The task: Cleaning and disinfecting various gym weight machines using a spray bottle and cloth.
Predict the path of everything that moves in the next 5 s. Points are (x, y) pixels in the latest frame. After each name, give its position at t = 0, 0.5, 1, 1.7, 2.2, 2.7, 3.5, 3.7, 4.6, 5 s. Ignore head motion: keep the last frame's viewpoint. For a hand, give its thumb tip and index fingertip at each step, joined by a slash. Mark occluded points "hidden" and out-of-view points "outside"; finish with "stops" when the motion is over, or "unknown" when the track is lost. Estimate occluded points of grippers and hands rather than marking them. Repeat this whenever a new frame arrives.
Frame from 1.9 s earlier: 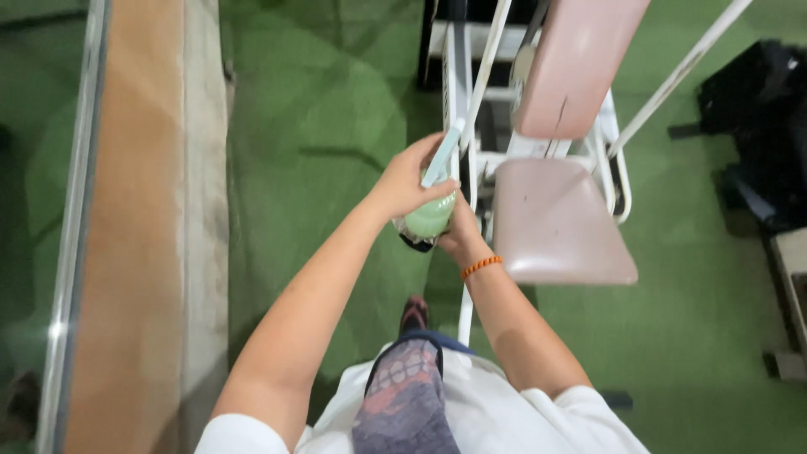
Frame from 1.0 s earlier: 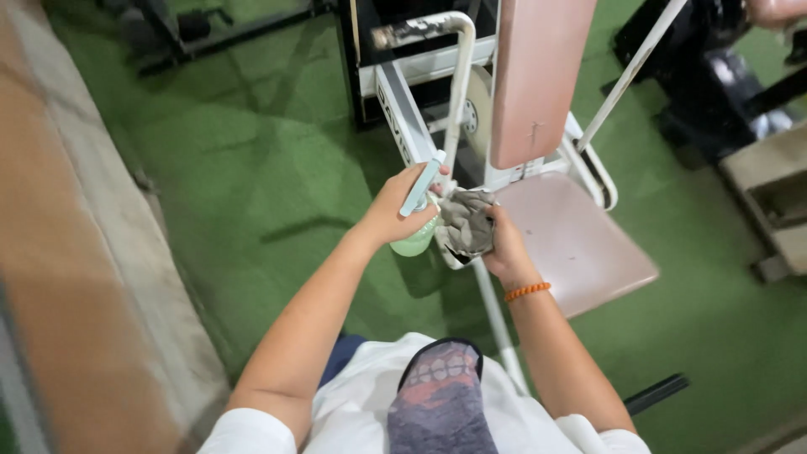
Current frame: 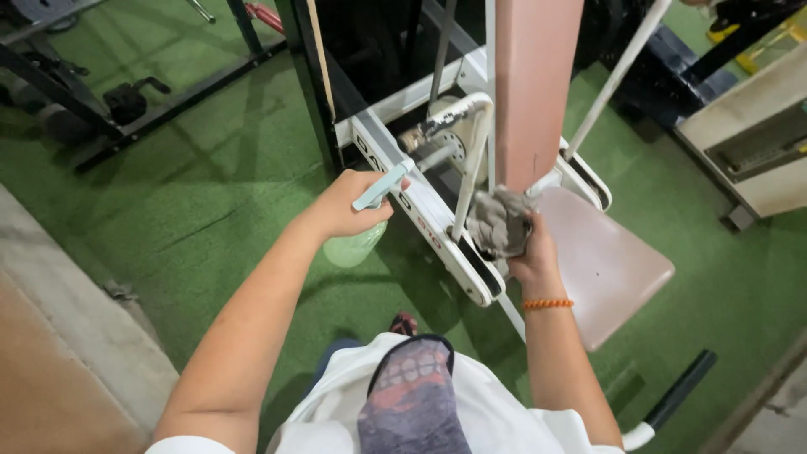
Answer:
green spray bottle with pale blue trigger head: (363, 217) (347, 204) (362, 188) (334, 184) (400, 187) (455, 186) (464, 161) (469, 159) (476, 180) (470, 172)
grey-white cleaning cloth: (499, 222) (487, 135) (465, 130) (443, 130) (485, 142) (490, 157) (480, 147) (476, 163) (484, 179) (476, 186)
left hand: (391, 213)/(383, 211) (372, 202)/(381, 191) (387, 188)/(400, 174) (356, 182)/(365, 172) (420, 174)/(432, 155) (465, 188)/(472, 157) (462, 136)/(460, 128) (469, 134)/(467, 125) (486, 183)/(506, 172) (477, 177)/(494, 167)
right hand: (529, 208)/(518, 209) (501, 125)/(500, 113) (456, 132)/(462, 135) (438, 128)/(448, 143) (514, 128)/(496, 126) (485, 167)/(494, 153) (469, 155)/(486, 137) (465, 169)/(480, 154) (464, 182)/(476, 171) (464, 194)/(480, 181)

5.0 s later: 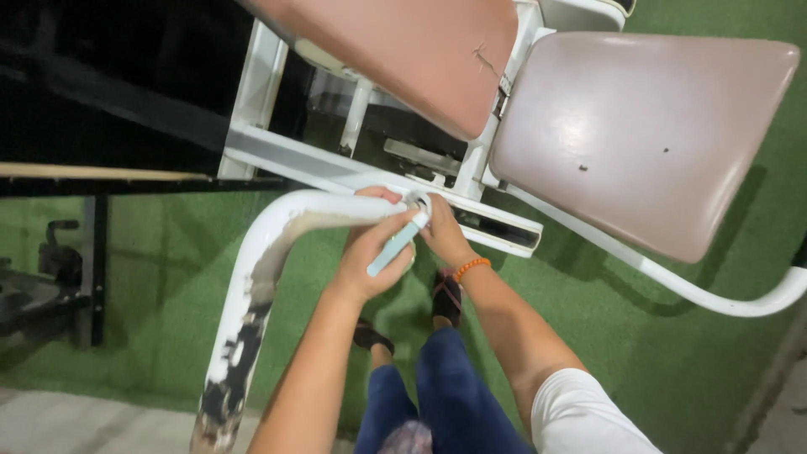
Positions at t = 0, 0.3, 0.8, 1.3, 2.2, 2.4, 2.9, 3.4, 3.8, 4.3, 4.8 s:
green spray bottle with pale blue trigger head: (396, 250) (388, 255) (395, 234) (398, 306) (363, 404) (332, 422) (334, 438) (344, 410) (365, 393) (379, 391) (376, 444)
grey-white cleaning cloth: (421, 204) (431, 212) (417, 209) (402, 211) (423, 279) (403, 303) (374, 195) (364, 167) (350, 229) (368, 184) (372, 203)
left hand: (411, 245)/(420, 216) (402, 249)/(414, 221) (410, 230)/(413, 192) (418, 305)/(428, 269) (397, 398)/(398, 360) (358, 415)/(366, 378) (371, 423)/(385, 375) (370, 392)/(390, 347) (396, 385)/(387, 356) (409, 378)/(406, 339) (422, 436)/(399, 406)
right hand: (418, 224)/(421, 196) (432, 223)/(431, 202) (410, 226)/(412, 201) (406, 233)/(394, 193) (433, 324)/(369, 331) (444, 355)/(362, 334) (359, 207)/(362, 178) (354, 146)/(366, 155) (345, 238)/(332, 223) (360, 183)/(375, 188) (354, 204)/(381, 205)

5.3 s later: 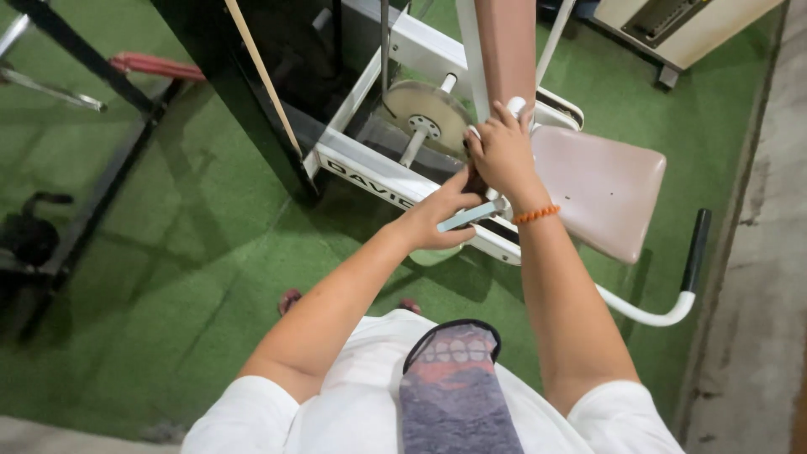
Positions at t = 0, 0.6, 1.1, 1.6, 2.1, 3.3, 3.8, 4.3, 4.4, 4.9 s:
green spray bottle with pale blue trigger head: (451, 232) (370, 185) (367, 189) (344, 199) (350, 210) (359, 185) (363, 186) (350, 194) (354, 197) (382, 222)
grey-white cleaning cloth: (485, 134) (406, 169) (385, 169) (390, 172) (377, 178) (456, 193) (423, 157) (458, 190) (474, 202) (449, 235)
left hand: (480, 234)/(476, 216) (381, 185)/(398, 153) (370, 209)/(384, 162) (344, 214)/(357, 187) (345, 219)/(354, 203) (362, 189)/(378, 166) (370, 190)/(382, 166) (353, 199)/(371, 171) (358, 205)/(374, 176) (382, 234)/(397, 206)
right hand: (467, 133)/(477, 142) (395, 149)/(405, 155) (365, 167)/(383, 172) (405, 156)/(398, 158) (404, 164)/(382, 162) (441, 201)/(445, 194) (399, 162)/(405, 152) (440, 199)/(446, 187) (459, 213)/(468, 198) (468, 241)/(460, 228)

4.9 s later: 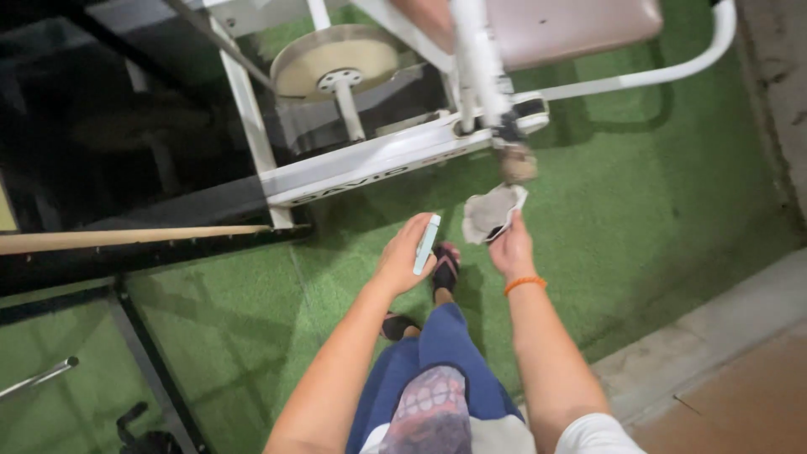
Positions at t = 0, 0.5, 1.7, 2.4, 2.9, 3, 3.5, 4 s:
green spray bottle with pale blue trigger head: (424, 247) (473, 254) (494, 214) (455, 208) (449, 195) (446, 192) (438, 194) (459, 207)
grey-white cleaning cloth: (493, 213) (525, 217) (545, 185) (529, 152) (540, 87) (543, 48) (438, 138) (540, 132)
left hand: (431, 260)/(433, 219) (480, 267)/(481, 227) (502, 224)/(504, 185) (465, 216)/(465, 179) (456, 201)/(452, 168) (450, 200)/(447, 165) (448, 195)/(446, 162) (468, 214)/(463, 182)
right hand: (520, 211)/(503, 200) (560, 215)/(536, 206) (584, 182)/(562, 173) (514, 170)/(514, 142) (520, 111)/(524, 81) (519, 69)/(527, 38) (440, 166)/(425, 148) (541, 147)/(547, 125)

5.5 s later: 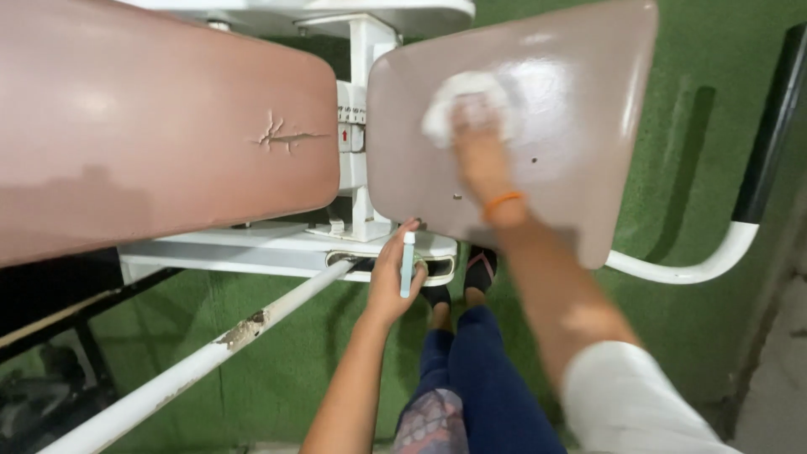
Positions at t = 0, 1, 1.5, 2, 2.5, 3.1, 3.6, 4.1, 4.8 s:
green spray bottle with pale blue trigger head: (407, 266) (557, 314) (541, 321) (528, 311) (498, 282) (551, 273) (555, 270) (557, 267) (564, 294)
grey-white cleaning cloth: (469, 110) (654, 268) (622, 252) (594, 244) (514, 187) (597, 186) (580, 205) (559, 113) (576, 225)
left hand: (420, 268)/(418, 224) (558, 326)/(583, 286) (541, 334)/(561, 290) (535, 320)/(543, 272) (502, 291)/(509, 245) (556, 281)/(563, 237) (560, 277)/(565, 238) (556, 276)/(563, 233) (566, 303)/(572, 260)
right hand: (463, 138)/(458, 113) (667, 271)/(665, 261) (623, 275)/(624, 251) (568, 268)/(555, 246) (485, 205)/(479, 192) (633, 202)/(582, 186) (569, 237)/(567, 202) (569, 149)/(543, 111) (574, 233)/(586, 226)

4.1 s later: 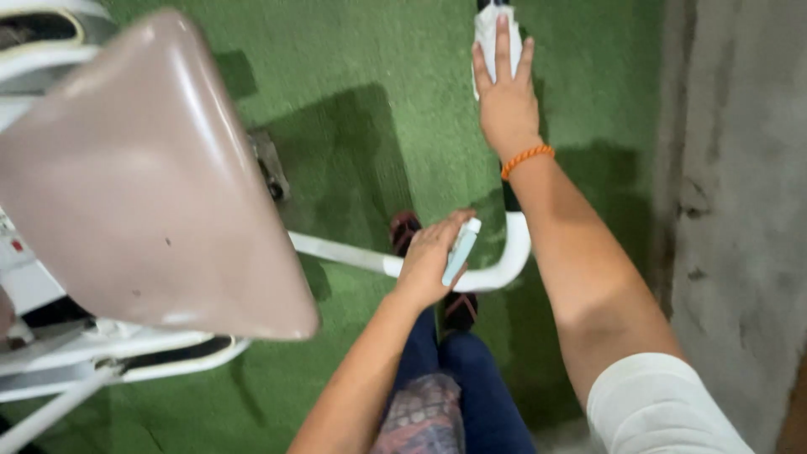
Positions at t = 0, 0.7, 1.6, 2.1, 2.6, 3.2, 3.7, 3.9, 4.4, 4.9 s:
green spray bottle with pale blue trigger head: (458, 255) (465, 286) (478, 439) outside outside outside outside outside outside outside
grey-white cleaning cloth: (497, 48) (516, 195) (525, 377) outside outside outside outside outside outside outside
left hand: (458, 265)/(468, 214) (468, 297)/(480, 247) outside/(490, 390) outside outside outside outside outside outside outside
right hand: (509, 99)/(476, 43) (510, 205)/(530, 196) (555, 364)/(513, 352) outside outside outside outside outside outside outside

